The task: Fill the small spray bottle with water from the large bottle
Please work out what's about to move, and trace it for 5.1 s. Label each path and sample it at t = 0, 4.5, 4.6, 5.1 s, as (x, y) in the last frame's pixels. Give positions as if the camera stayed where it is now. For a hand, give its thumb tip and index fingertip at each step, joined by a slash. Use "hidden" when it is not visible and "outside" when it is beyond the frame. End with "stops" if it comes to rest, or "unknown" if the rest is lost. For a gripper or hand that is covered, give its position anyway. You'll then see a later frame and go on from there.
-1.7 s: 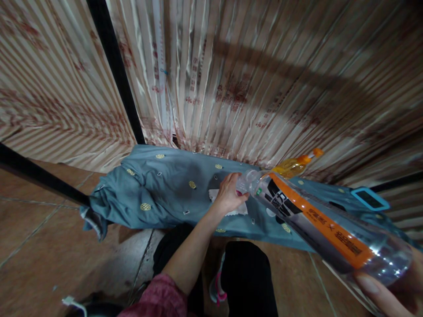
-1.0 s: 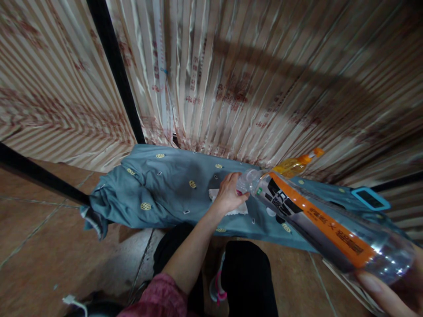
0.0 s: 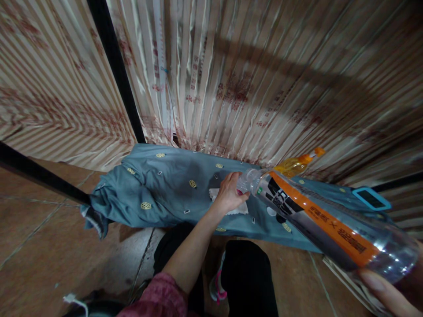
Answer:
large clear bottle with orange label: (330, 227) (304, 221) (303, 221) (281, 224)
right hand: (351, 261)/(366, 229) (341, 255)/(318, 235) (341, 255)/(318, 235) (314, 258)/(285, 233)

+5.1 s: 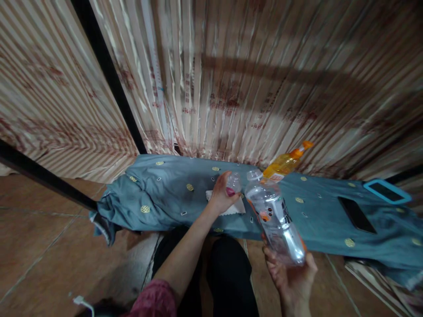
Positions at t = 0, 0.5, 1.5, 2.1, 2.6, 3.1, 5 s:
large clear bottle with orange label: (275, 220) (261, 221) (226, 224) (214, 216) (215, 222) (221, 227) (201, 203)
white bottle cap: (270, 210) (270, 210) (270, 210) (268, 208) (246, 216) (252, 235) (209, 187)
left hand: (237, 194)/(233, 173) (232, 194)/(219, 177) (237, 241)/(219, 216) (222, 236)/(206, 211) (219, 243)/(205, 211) (216, 249)/(209, 216) (209, 227)/(192, 200)
right hand: (306, 252)/(281, 230) (287, 252)/(259, 235) (274, 212)/(282, 207) (264, 208)/(270, 203) (240, 220)/(242, 205) (247, 244)/(242, 223) (242, 230)/(240, 208)

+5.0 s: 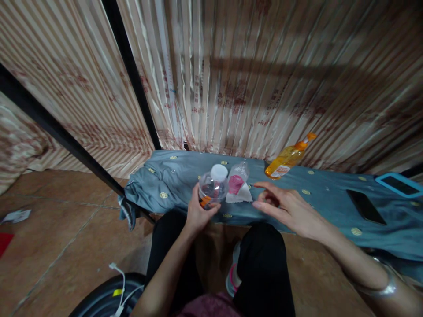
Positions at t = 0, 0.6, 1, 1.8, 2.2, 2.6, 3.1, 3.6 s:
large clear bottle with orange label: (211, 188) (193, 164) stops
white bottle cap: (219, 173) (192, 144) (193, 145) stops
small black cap: (286, 198) (286, 198) (283, 199) (245, 161) (244, 161) stops
left hand: (219, 208)/(204, 185) (203, 170)/(188, 159) (201, 176)/(179, 161) (241, 186)/(235, 167) stops
right hand: (248, 201)/(247, 188) (272, 213)/(273, 210) (276, 201)/(279, 195) (240, 169)/(240, 163) (240, 169)/(246, 165) (241, 170)/(245, 165) (241, 170)/(246, 164) (241, 172)/(242, 163)

